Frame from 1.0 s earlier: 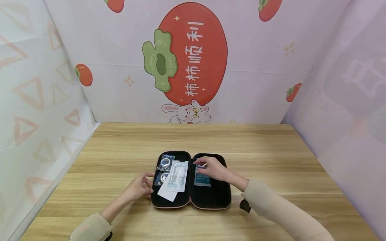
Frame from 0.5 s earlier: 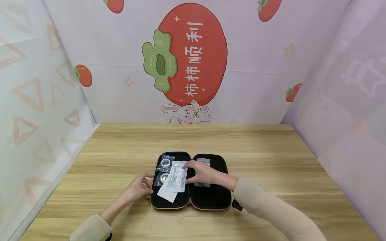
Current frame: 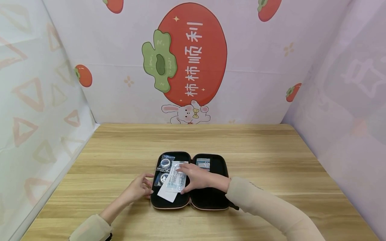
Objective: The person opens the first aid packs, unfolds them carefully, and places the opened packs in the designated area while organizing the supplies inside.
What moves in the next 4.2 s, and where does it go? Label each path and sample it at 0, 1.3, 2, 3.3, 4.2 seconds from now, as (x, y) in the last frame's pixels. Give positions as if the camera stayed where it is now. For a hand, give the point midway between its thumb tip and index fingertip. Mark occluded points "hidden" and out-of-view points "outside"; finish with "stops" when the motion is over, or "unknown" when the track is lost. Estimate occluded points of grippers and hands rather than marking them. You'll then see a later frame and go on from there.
teal and white first aid packet: (177, 177) (176, 170) (180, 160) (207, 159) (225, 177)
right hand: (179, 183) (177, 176) (186, 162) (215, 155) (232, 172)

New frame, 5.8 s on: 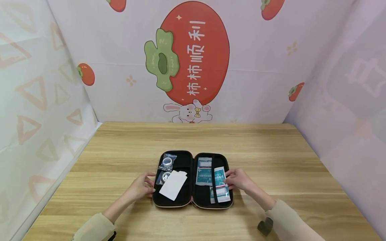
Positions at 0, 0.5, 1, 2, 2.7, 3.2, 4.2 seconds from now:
teal and white first aid packet: (220, 185) (214, 186) (209, 187) (205, 187) (205, 190) stops
right hand: (225, 181) (220, 182) (216, 183) (214, 182) (218, 178) (218, 176) (187, 182)

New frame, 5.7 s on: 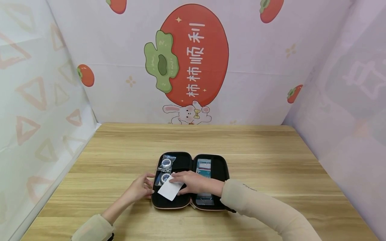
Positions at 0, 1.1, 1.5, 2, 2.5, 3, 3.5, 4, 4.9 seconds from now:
wide white bandage packet: (171, 187) (172, 170) (186, 167) (196, 165) (209, 164) (219, 165) (225, 170) (224, 174) (223, 174)
right hand: (173, 190) (181, 170) (189, 166) (201, 163) (214, 162) (225, 163) (230, 167) (230, 171) (229, 172)

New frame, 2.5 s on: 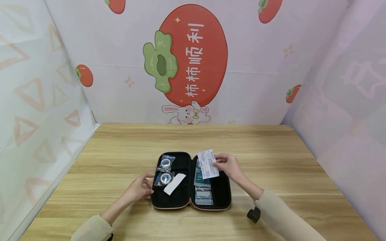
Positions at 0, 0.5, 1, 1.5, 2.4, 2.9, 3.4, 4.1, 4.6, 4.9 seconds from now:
wide white bandage packet: (208, 164) (218, 165) (224, 169) (223, 173) (222, 174) (222, 174) (219, 173) (210, 175) stops
right hand: (213, 162) (224, 163) (230, 167) (229, 171) (228, 172) (226, 172) (222, 172) (213, 172) stops

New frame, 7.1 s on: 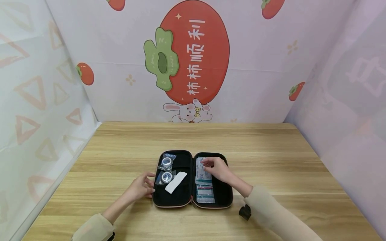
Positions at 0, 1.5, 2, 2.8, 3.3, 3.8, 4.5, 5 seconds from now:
narrow white bandage packet: (176, 182) (175, 183) (176, 182) (174, 179) (179, 171) (187, 168) (204, 169) (212, 173)
right hand: (203, 167) (177, 185) (175, 186) (174, 181) (178, 171) (187, 166) (206, 165) (214, 169)

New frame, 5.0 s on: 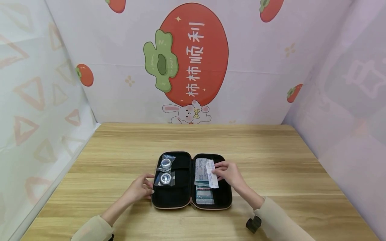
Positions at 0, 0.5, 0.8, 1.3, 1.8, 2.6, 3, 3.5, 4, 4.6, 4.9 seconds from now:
narrow white bandage packet: (212, 174) (217, 178) (219, 182) (219, 183) (218, 184) (217, 184) (211, 184) (208, 185) stops
right hand: (213, 170) (220, 175) (222, 178) (222, 179) (220, 180) (218, 181) (215, 182) (213, 182) (211, 184) (214, 181) (218, 178)

